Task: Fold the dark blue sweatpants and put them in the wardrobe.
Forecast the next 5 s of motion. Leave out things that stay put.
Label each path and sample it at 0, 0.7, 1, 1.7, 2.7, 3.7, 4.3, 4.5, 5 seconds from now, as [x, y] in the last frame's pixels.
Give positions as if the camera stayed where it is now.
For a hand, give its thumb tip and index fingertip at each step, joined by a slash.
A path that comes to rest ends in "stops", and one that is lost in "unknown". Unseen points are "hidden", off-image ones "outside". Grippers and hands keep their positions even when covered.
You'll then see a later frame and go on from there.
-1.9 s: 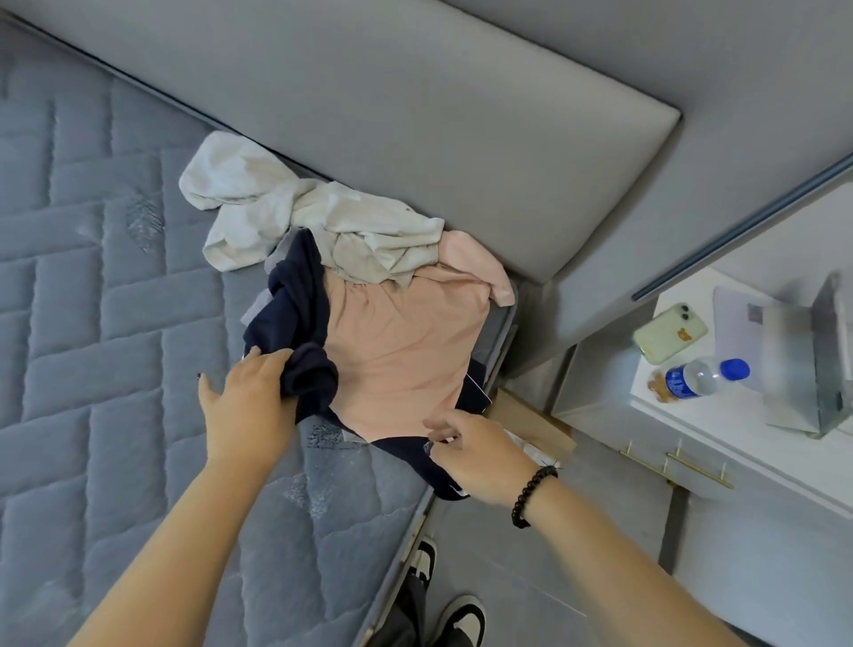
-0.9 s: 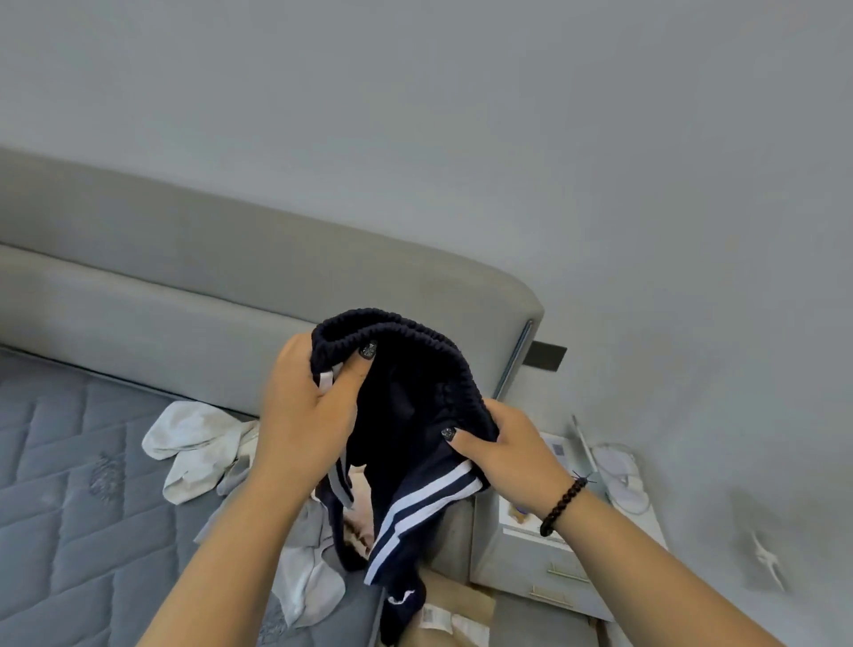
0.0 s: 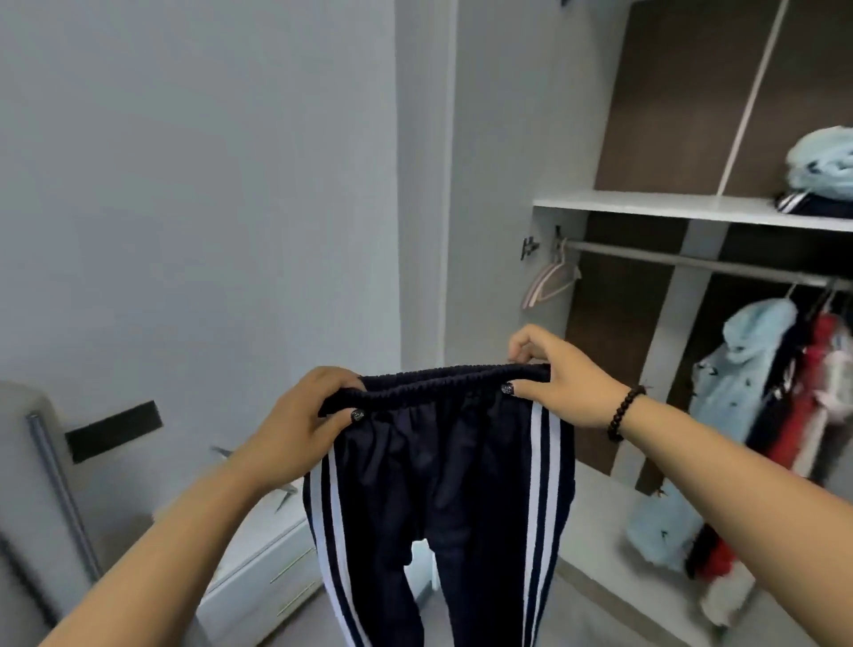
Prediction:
dark blue striped sweatpants: [437, 494] [630, 497] [644, 539] [666, 579] [615, 523] [421, 501] [386, 565] [377, 604] outside
left hand: [352, 414]/[369, 399] [575, 366]/[573, 369] [598, 463]/[583, 453] [683, 465]/[684, 481] [616, 428]/[649, 380] [429, 409]/[446, 371] [386, 476]/[372, 458] [381, 512]/[369, 492] outside/[277, 623]
right hand: [507, 385]/[510, 366] [784, 412]/[785, 408] [803, 523]/[814, 537] [728, 476]/[731, 441] [689, 476]/[707, 414] [446, 437]/[466, 334] [410, 454]/[428, 436] [401, 463]/[416, 469] [314, 615]/[330, 610]

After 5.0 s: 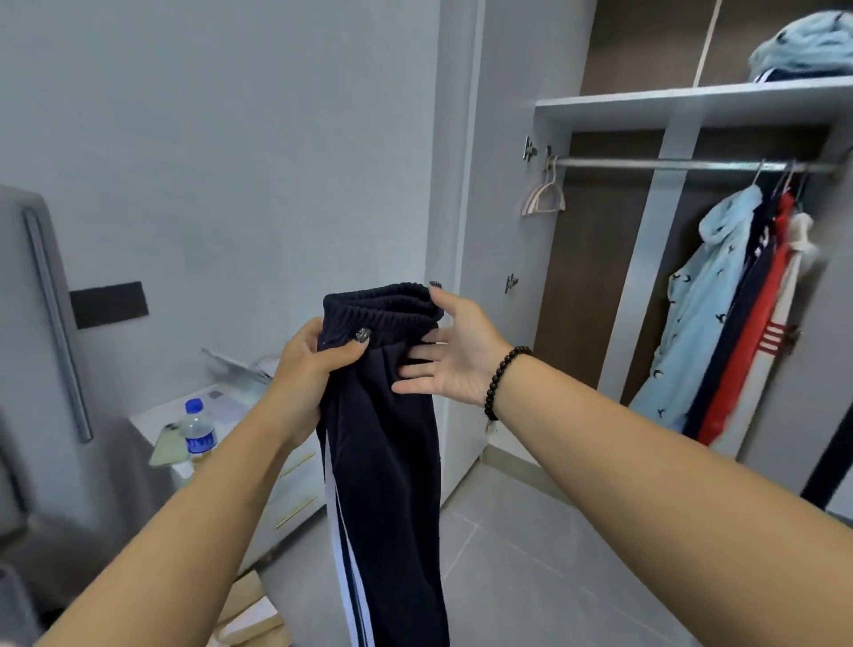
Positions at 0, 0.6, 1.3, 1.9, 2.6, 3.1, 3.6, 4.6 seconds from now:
dark blue striped sweatpants: [384, 467] outside outside outside hidden outside outside outside
left hand: [369, 342]/[365, 327] outside/[709, 514] outside outside unknown
right hand: [418, 292]/[410, 342] [632, 352]/[586, 384] outside outside unknown

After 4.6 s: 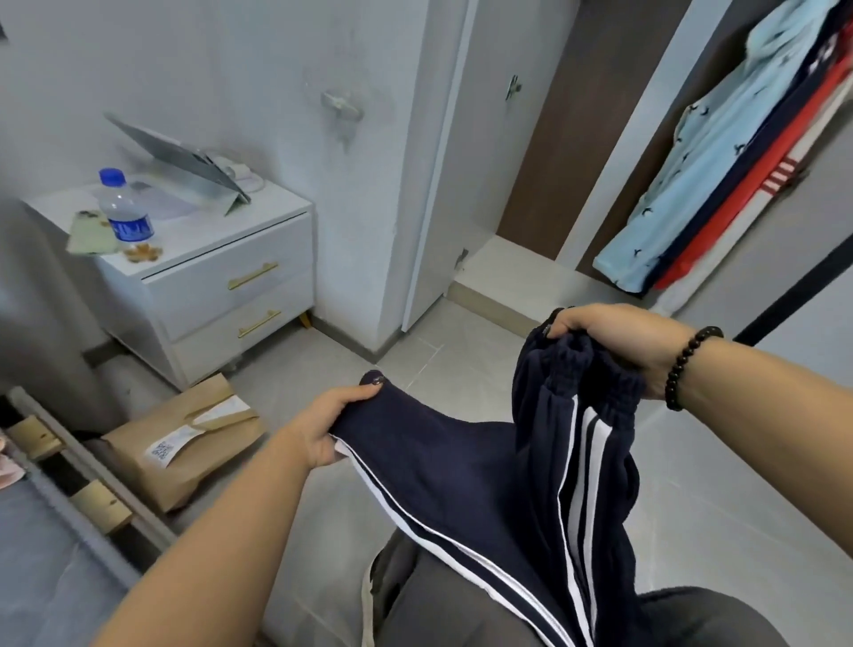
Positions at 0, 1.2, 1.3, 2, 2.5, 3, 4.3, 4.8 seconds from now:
dark blue striped sweatpants: [520, 487] [769, 433] [743, 400] outside outside outside [542, 617] [543, 614]
left hand: [386, 395]/[394, 408] [840, 269]/outside outside outside outside [570, 542]/[561, 479] [475, 486]/[465, 440] [522, 524]/[533, 482]
right hand: [548, 346]/[551, 354] [806, 196]/[766, 214] [828, 115]/[772, 148] outside outside outside [452, 434]/[473, 435] [583, 567]/[591, 526]

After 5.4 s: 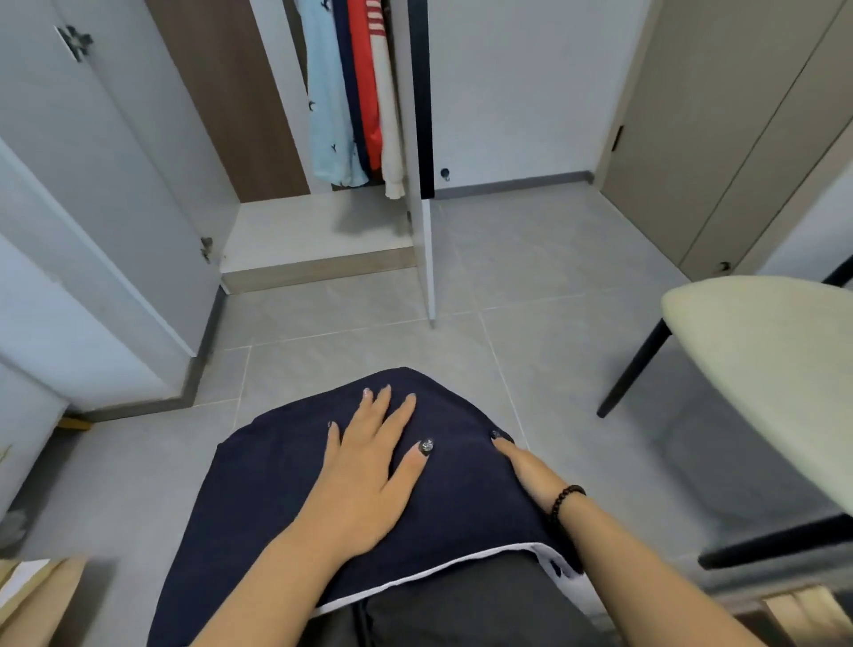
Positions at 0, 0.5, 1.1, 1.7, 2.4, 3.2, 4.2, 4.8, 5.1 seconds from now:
dark blue striped sweatpants: [400, 494] [402, 493] [347, 470] [193, 567] [197, 551] [209, 563] [169, 584] [261, 481] [285, 393]
left hand: [421, 445]/[411, 390] [411, 451]/[408, 406] [313, 444]/[322, 414] [87, 473]/[151, 477] [131, 527]/[122, 550] [270, 432]/[259, 429] [98, 529]/outside [190, 461]/[218, 471] [226, 382]/[241, 390]
right hand: [487, 440]/[477, 467] [519, 453]/[507, 459] [377, 312]/[404, 263] [132, 504]/[134, 446] [239, 522]/[250, 525] [220, 551]/[255, 528] [204, 539]/[206, 539] [306, 435]/[308, 426] [318, 354]/[324, 356]

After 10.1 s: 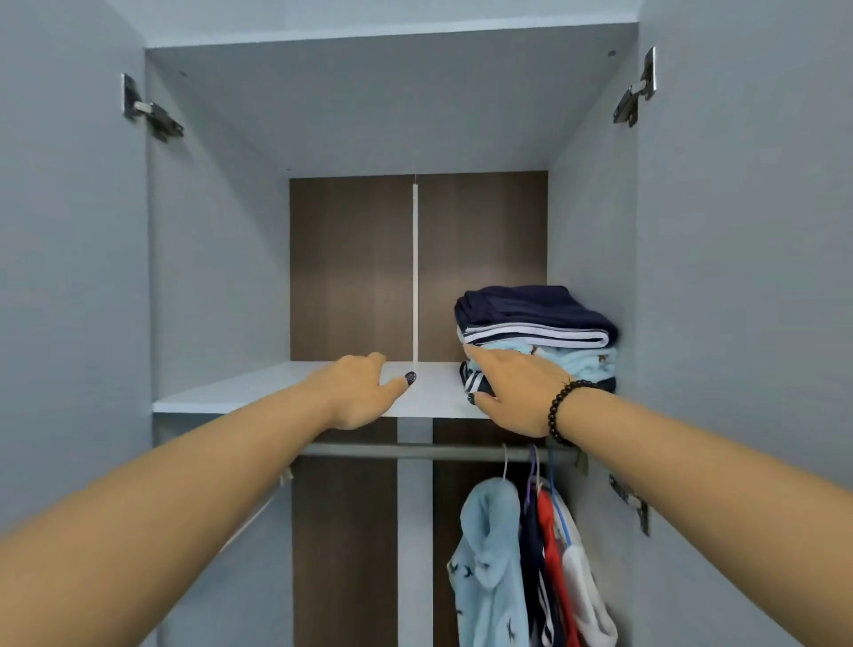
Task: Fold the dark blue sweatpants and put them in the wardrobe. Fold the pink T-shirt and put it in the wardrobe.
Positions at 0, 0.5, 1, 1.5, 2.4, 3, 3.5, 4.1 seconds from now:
left hand: [410, 372]/[381, 357] outside/[183, 582] unknown
right hand: [471, 388]/[465, 337] outside/[353, 502] unknown

